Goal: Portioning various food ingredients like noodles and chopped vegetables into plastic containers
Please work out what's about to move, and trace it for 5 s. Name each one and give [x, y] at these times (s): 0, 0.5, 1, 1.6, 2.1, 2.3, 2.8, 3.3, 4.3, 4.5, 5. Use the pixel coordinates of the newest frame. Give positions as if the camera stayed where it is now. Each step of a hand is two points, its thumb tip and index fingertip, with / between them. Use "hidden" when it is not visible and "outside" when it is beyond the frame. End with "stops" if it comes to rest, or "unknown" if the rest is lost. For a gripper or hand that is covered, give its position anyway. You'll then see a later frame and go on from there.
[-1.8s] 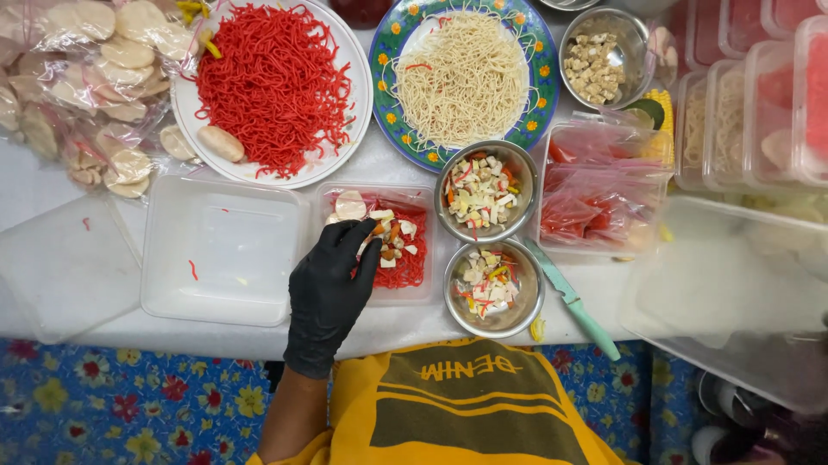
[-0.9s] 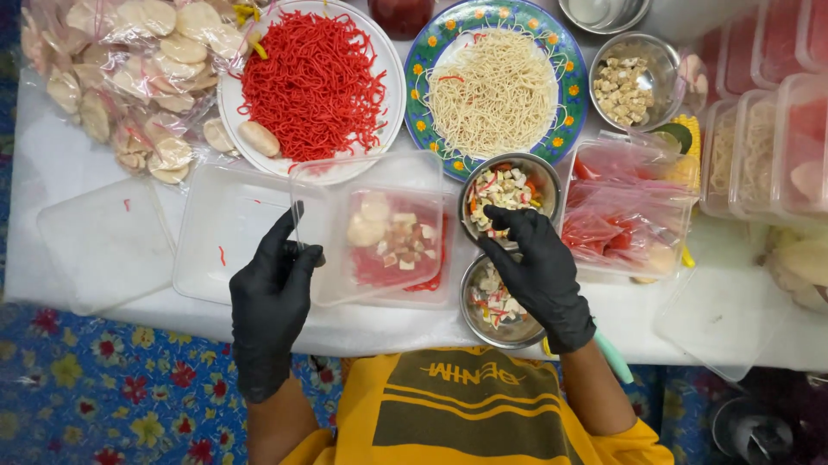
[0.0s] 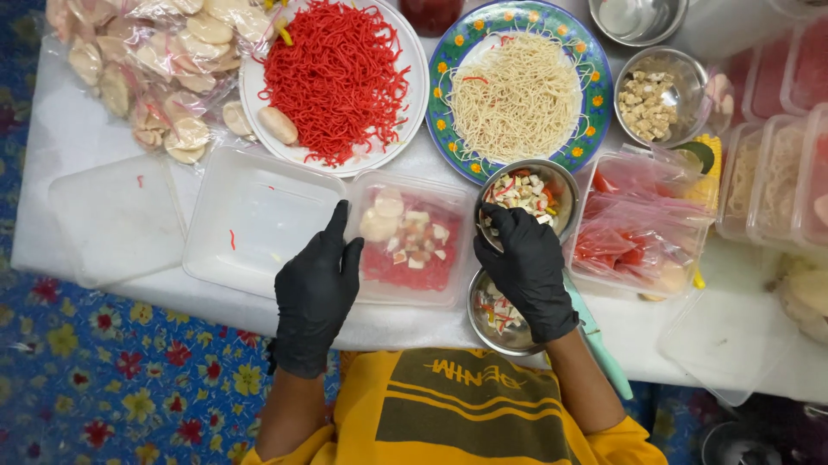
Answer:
left hand: [359, 241]/[350, 215] [350, 249]/[340, 225] [333, 245]/[323, 231] [229, 214]/[202, 195] [205, 218]/[170, 205] [194, 216]/[153, 190] [383, 248]/[354, 196] [366, 251]/[356, 204] [368, 236]/[354, 204] stops
right hand: [479, 237]/[486, 207] [474, 238]/[476, 209] [476, 236]/[478, 210] [470, 263]/[476, 236] [459, 279]/[470, 234] [457, 277]/[472, 225] [458, 271]/[468, 223] [464, 274]/[470, 222] [455, 285]/[465, 241] [460, 276]/[467, 240] [470, 274]/[472, 245]

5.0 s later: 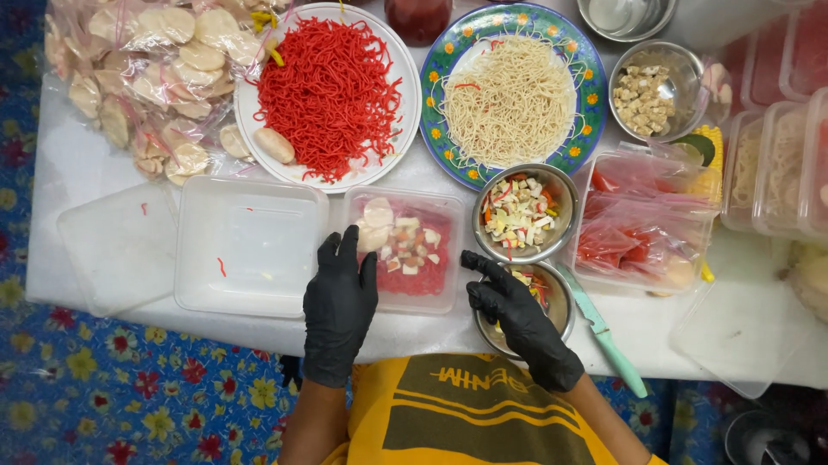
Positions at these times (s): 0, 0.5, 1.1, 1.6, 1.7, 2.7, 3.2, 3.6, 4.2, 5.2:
left hand: [369, 255]/[353, 227] [382, 265]/[363, 236] [391, 277]/[374, 235] [391, 280]/[374, 237] [396, 280]/[381, 235] [375, 271]/[354, 233] [379, 281]/[355, 235] [385, 272]/[345, 226] [408, 285]/[390, 227] [364, 248]/[355, 209]
right hand: [470, 289]/[471, 258] [470, 297]/[474, 258] [447, 288]/[448, 235] [447, 290]/[440, 242] [447, 289]/[439, 242] [460, 299]/[456, 255] [461, 303]/[456, 257] [460, 305]/[459, 263] [463, 299]/[462, 254] [460, 294]/[459, 246]

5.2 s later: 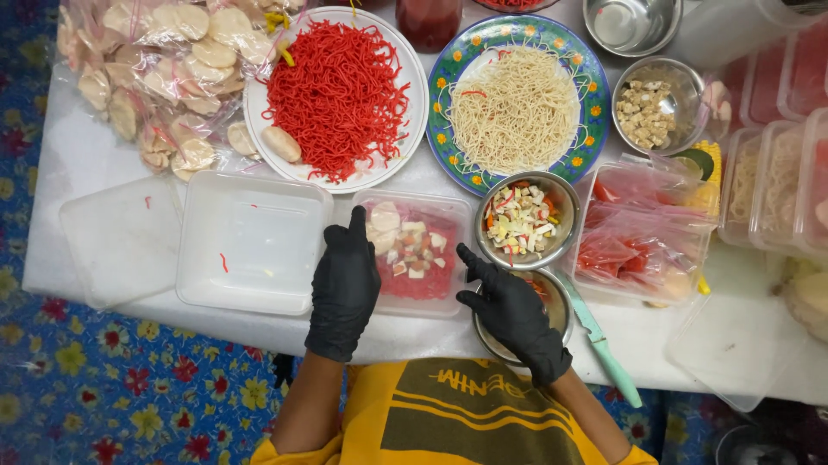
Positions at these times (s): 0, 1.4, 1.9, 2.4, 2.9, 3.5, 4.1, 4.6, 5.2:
left hand: [366, 248]/[358, 209] [395, 266]/[370, 217] [404, 289]/[386, 241] [376, 267]/[348, 226] [377, 262]/[351, 225] [392, 234]/[375, 187] [411, 242]/[422, 200] [431, 264]/[437, 234] [436, 286]/[440, 256]

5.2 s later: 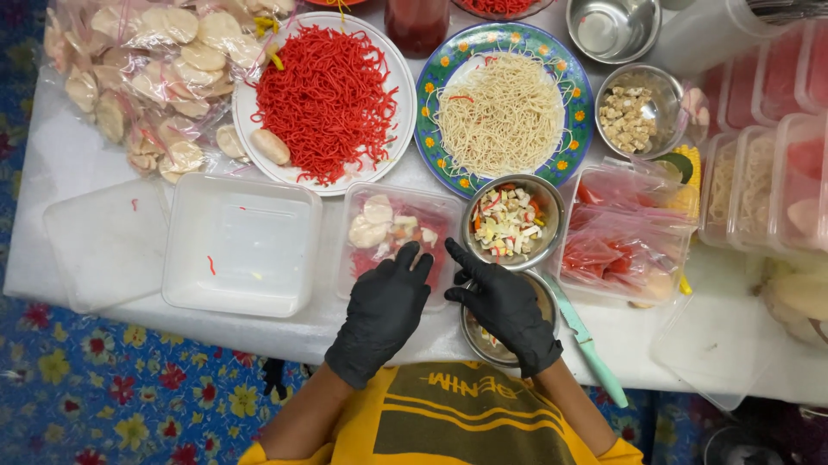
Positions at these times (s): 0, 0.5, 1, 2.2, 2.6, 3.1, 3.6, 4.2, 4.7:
clear container of red noodles and toppings: [399, 245] [399, 245] [396, 247] [388, 263] [412, 268] [435, 271] [437, 275] [447, 262] [457, 248]
clear plastic lid: [399, 244] [401, 243] [396, 246] [389, 263] [416, 269] [438, 273] [439, 276] [449, 263] [463, 249]
left hand: [424, 287]/[427, 257] [377, 280]/[356, 245] [358, 262]/[334, 229] [322, 275]/[308, 227] [341, 269]/[337, 223] [400, 250]/[392, 228] [385, 221]/[397, 211] [396, 241]/[396, 209] [418, 274]/[411, 226]
right hand: [449, 298]/[449, 248] [450, 296]/[453, 244] [449, 292]/[458, 256] [447, 300]/[447, 281] [472, 317]/[486, 254] [500, 311]/[514, 254] [500, 307]/[511, 252] [508, 294]/[517, 244] [535, 291]/[534, 239]

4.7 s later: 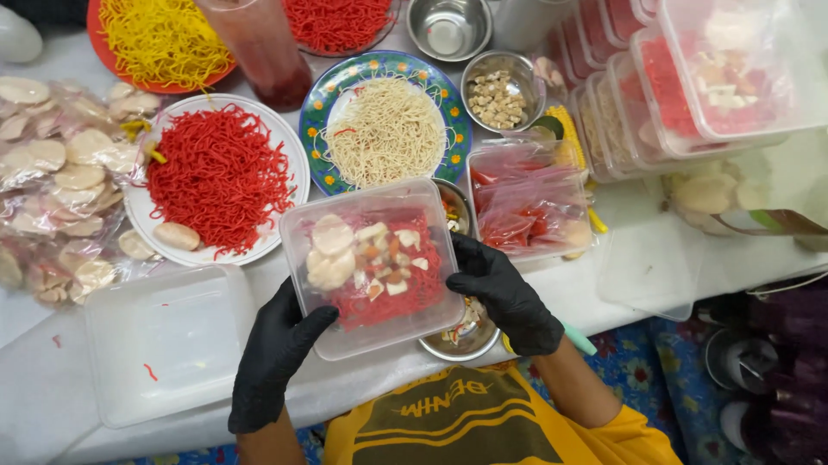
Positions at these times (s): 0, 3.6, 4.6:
left hand: [333, 306]/[321, 264] [347, 285]/[342, 248] [77, 370]/[52, 371]

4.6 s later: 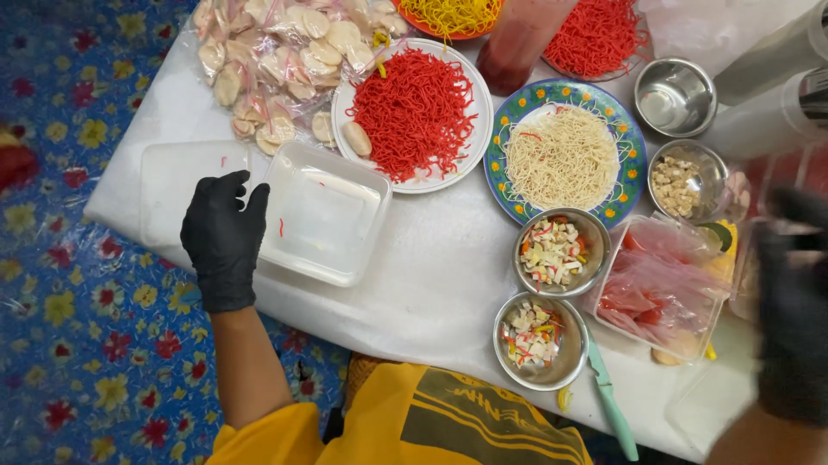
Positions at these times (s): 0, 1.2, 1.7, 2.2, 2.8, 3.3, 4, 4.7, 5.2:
empty clear plastic container: [320, 214] [316, 208] [452, 265] [441, 259] [439, 258] [449, 260] stops
left hand: [263, 189]/[248, 178] [263, 180]/[251, 170] [414, 226]/[412, 208] [397, 229]/[389, 216] [398, 235]/[391, 215] [408, 240]/[399, 222] [405, 241]/[397, 223] [468, 250]/[472, 242] [440, 253]/[443, 243]
right hand: [685, 233]/[697, 204] [410, 199]/[405, 168] [533, 223]/[530, 212] [495, 237]/[491, 215] [493, 225]/[476, 207] [495, 224]/[480, 205] [494, 224]/[480, 206] [538, 255]/[534, 231] [474, 180]/[474, 147]

